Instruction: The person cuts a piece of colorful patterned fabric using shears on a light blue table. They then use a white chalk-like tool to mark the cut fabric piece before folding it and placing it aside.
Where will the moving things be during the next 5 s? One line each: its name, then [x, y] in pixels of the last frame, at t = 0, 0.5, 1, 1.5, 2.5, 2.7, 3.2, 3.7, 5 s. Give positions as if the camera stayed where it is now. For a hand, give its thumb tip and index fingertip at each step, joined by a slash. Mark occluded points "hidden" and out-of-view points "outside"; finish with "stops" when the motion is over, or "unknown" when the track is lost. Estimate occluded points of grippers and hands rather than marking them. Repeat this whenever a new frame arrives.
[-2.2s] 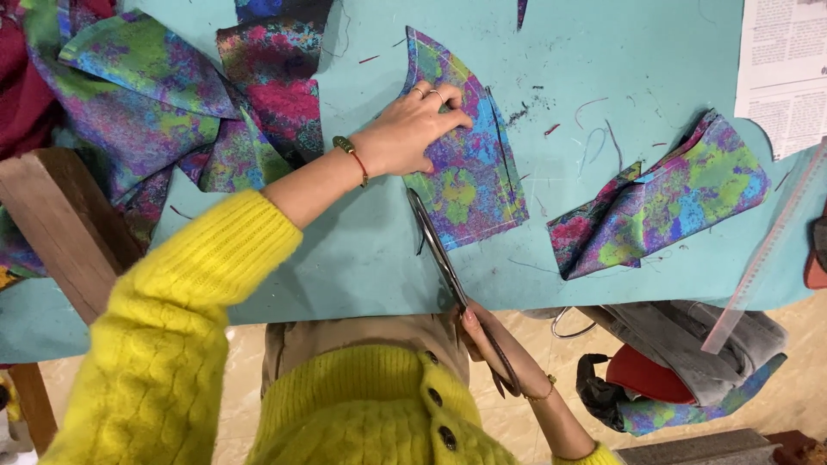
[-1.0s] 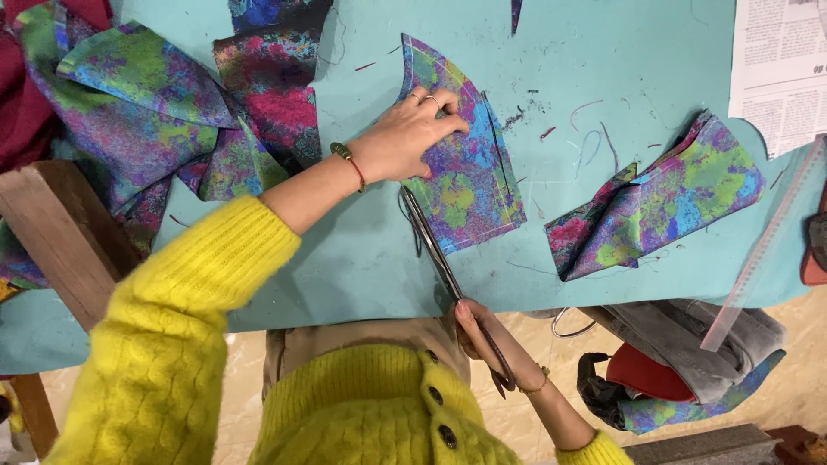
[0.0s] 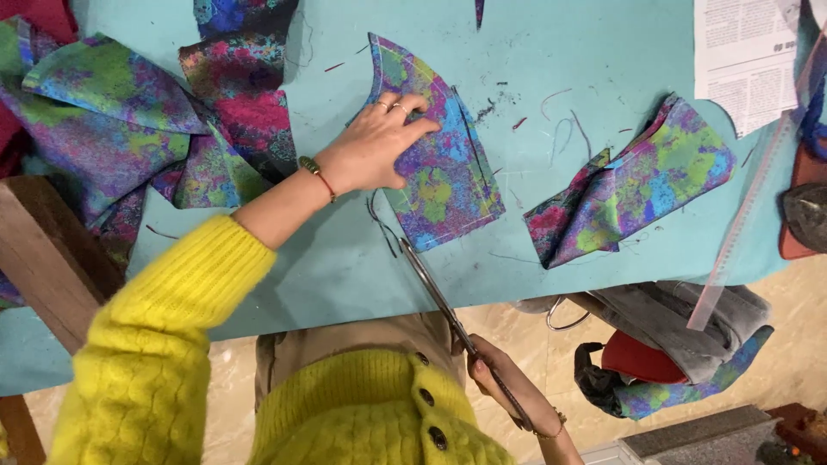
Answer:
large metal tailor's shears: [463, 336] [571, 182] [594, 135] [597, 145] stops
chalk-marked cut fabric panel: [437, 155] [437, 155] [437, 155] [437, 155] [457, 192] [521, 150] [441, 169] [440, 171] [454, 162]
left hand: [401, 183]/[435, 126] [419, 207]/[424, 178] [456, 230]/[434, 202] [458, 225]/[435, 199] [434, 210]/[394, 177] [426, 210]/[419, 191] [369, 168]/[351, 150] [377, 232]/[350, 202] outside
right hand: [469, 356]/[448, 357] [553, 226]/[583, 203] [590, 179]/[611, 138] [576, 130]/[580, 88] [518, 201]/[516, 175] [626, 154]/[652, 116] [542, 175]/[553, 144] [520, 190]/[531, 162] [373, 255]/[375, 229]

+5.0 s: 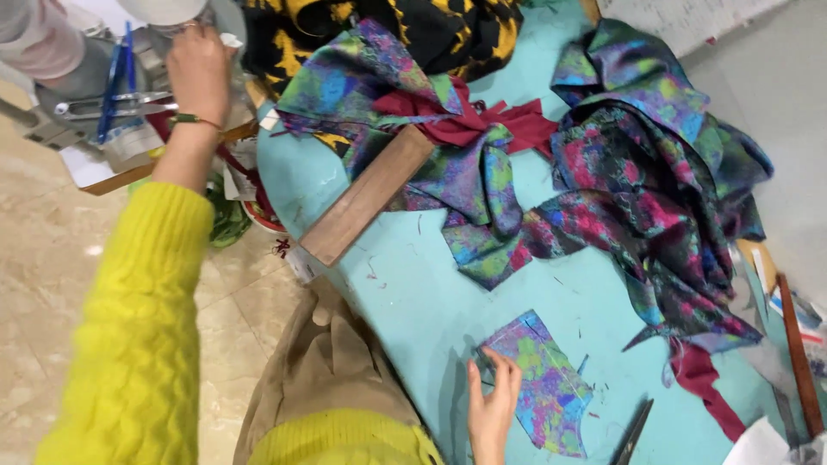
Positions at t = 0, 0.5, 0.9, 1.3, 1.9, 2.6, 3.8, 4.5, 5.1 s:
chalk-marked cut fabric panel: [543, 381] [543, 381] [543, 381] [543, 381] [543, 381] [543, 381] [543, 381] [543, 381] [574, 406]
white tailor's chalk: [230, 41] [220, 47] [366, 142] [475, 398] [529, 391] hidden hidden [564, 416] [550, 394]
left hand: [233, 49]/[207, 36] [211, 33]/[195, 35] [351, 144]/[343, 153] [485, 396]/[479, 396] [522, 369]/[534, 363] [518, 375]/[549, 353] [520, 375]/[548, 352] [521, 391]/[554, 373] [552, 334]/[565, 374]
right hand: [473, 361]/[482, 351] [457, 368]/[463, 353] [466, 371]/[477, 352] [486, 399]/[489, 389] [532, 395]/[534, 393] [528, 386]/[526, 380] [543, 376]/[537, 368] [565, 420]/[568, 424] [545, 392]/[552, 395]

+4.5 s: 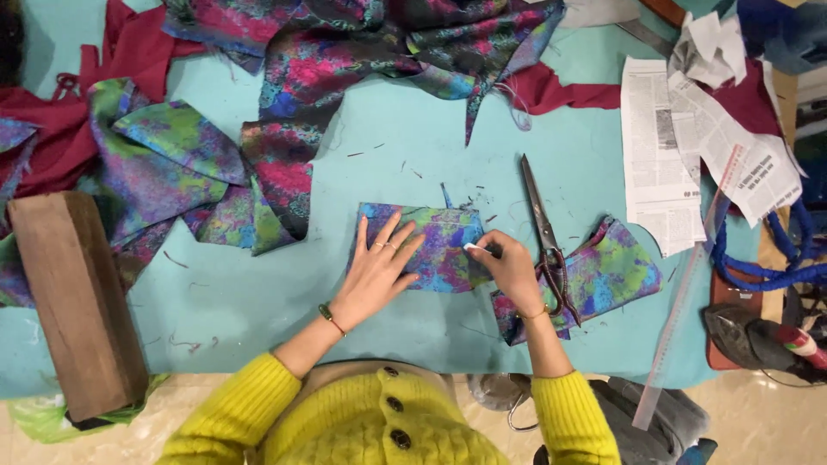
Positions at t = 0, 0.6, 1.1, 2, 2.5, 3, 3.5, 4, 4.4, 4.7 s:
chalk-marked cut fabric panel: [429, 248] [442, 261] [386, 252] [387, 250] [387, 250] [387, 250] [394, 250] [398, 254] [595, 274] [615, 265]
white tailor's chalk: [470, 248] [398, 293] [409, 249] hidden hidden hidden [464, 235] [443, 254] [624, 280] [643, 270]
left hand: [417, 274]/[423, 236] [376, 222]/[418, 240] [363, 249]/[366, 223] [383, 257]/[390, 222] [384, 255]/[395, 224] [385, 255]/[397, 224] [366, 256]/[357, 219] [350, 269]/[332, 248] [503, 296]/[500, 251] [507, 299]/[510, 271]
right hand: [473, 250]/[478, 250] [391, 297]/[402, 290] [410, 255]/[411, 251] [398, 244]/[398, 248] [411, 247]/[408, 245] [406, 243]/[405, 246] [462, 234]/[471, 234] [441, 255]/[446, 250] [619, 281]/[625, 280] [648, 274]/[649, 276]

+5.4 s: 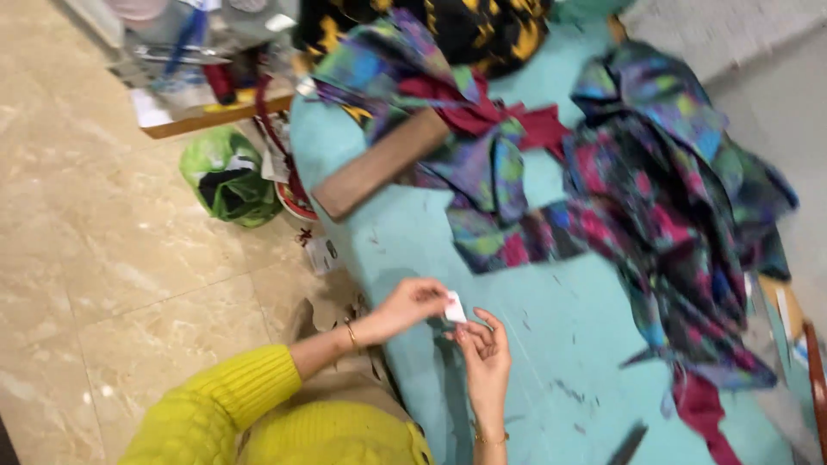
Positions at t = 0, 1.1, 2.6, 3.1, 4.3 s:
large metal tailor's shears: [628, 446] outside [651, 452] [719, 433] outside
long folded patterned fabric piece: outside outside outside outside [513, 414]
left hand: [447, 298]/[448, 296] [364, 199]/[360, 180] [617, 409]/[615, 424] [619, 454]/[627, 438] [565, 427]/[548, 388]
right hand: [464, 332]/[475, 315] outside outside outside outside

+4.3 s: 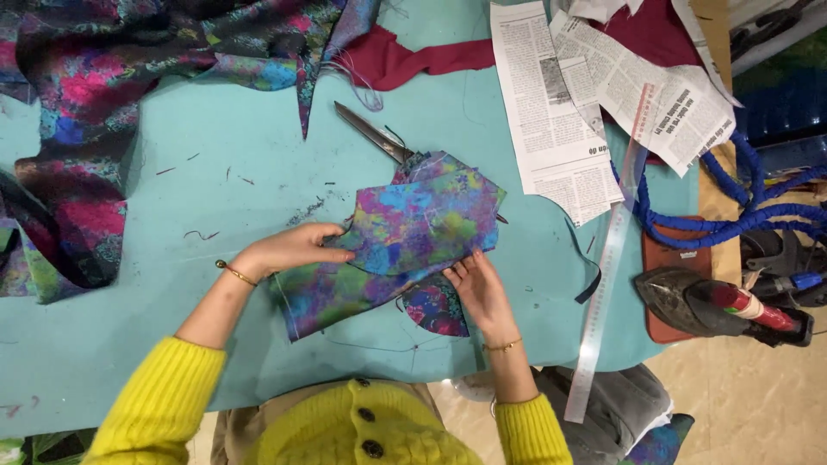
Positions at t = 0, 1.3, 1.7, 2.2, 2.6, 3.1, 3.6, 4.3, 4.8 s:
large metal tailor's shears: [388, 146] [388, 146] [388, 146] [388, 146] [355, 178] [454, 170] [488, 159] stops
chalk-marked cut fabric panel: [420, 222] [331, 265] [367, 266] outside outside stops
long folded patterned fabric piece: [349, 282] [318, 316] [352, 308] [563, 9] outside stops
semicircular floral fabric piece: [435, 307] [435, 307] [435, 307] [435, 307] [435, 307] [435, 307] [398, 330] [502, 260] [502, 260]
large dark floral fabric: [142, 58] [142, 58] [142, 58] [142, 58] [142, 58] [81, 22] outside [104, 38] [150, 81]
left hand: [355, 256]/[343, 233] [331, 268]/[341, 261] [360, 270]/[367, 255] [287, 248]/[287, 235] [173, 257]/[152, 242] [61, 259]/[56, 249] outside [81, 232]/[34, 201] [86, 259]/[82, 267]
right hand: [472, 253]/[475, 266] [349, 310]/[344, 292] [389, 287]/[417, 292] [600, 7]/[604, 9] [423, 192]/[440, 158] [481, 176]/[503, 166] [443, 283]/[441, 258] [257, 137]/[217, 87] [473, 198]/[445, 179]

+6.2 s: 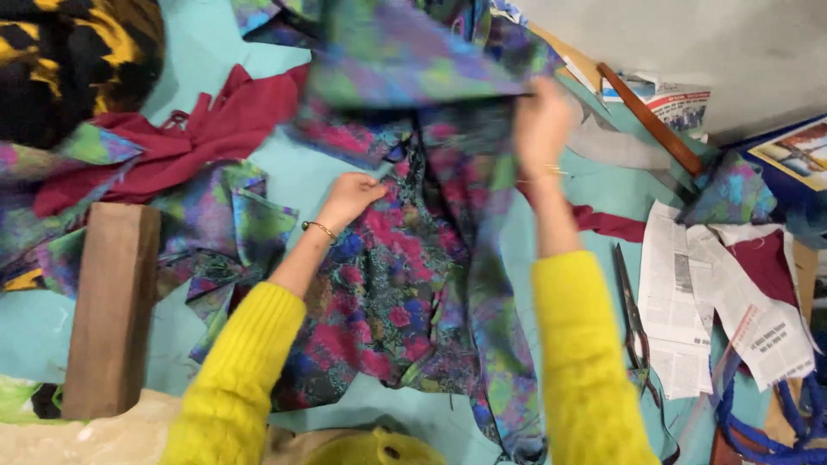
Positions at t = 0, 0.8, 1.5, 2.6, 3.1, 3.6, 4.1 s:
large dark floral fabric: [407, 220] [451, 241] hidden [457, 283] [477, 275] [463, 269] [462, 271]
small green-purple fabric scrap: hidden [461, 296] [685, 366] [679, 386] stops
left hand: [382, 191]/[375, 185] [394, 205]/[410, 169] unknown
right hand: [525, 103]/[523, 88] [482, 295]/[491, 257] [637, 365]/[691, 378] [587, 428]/[600, 414] [592, 405]/[605, 391] [579, 379]/[593, 363] [563, 435]/[556, 413]

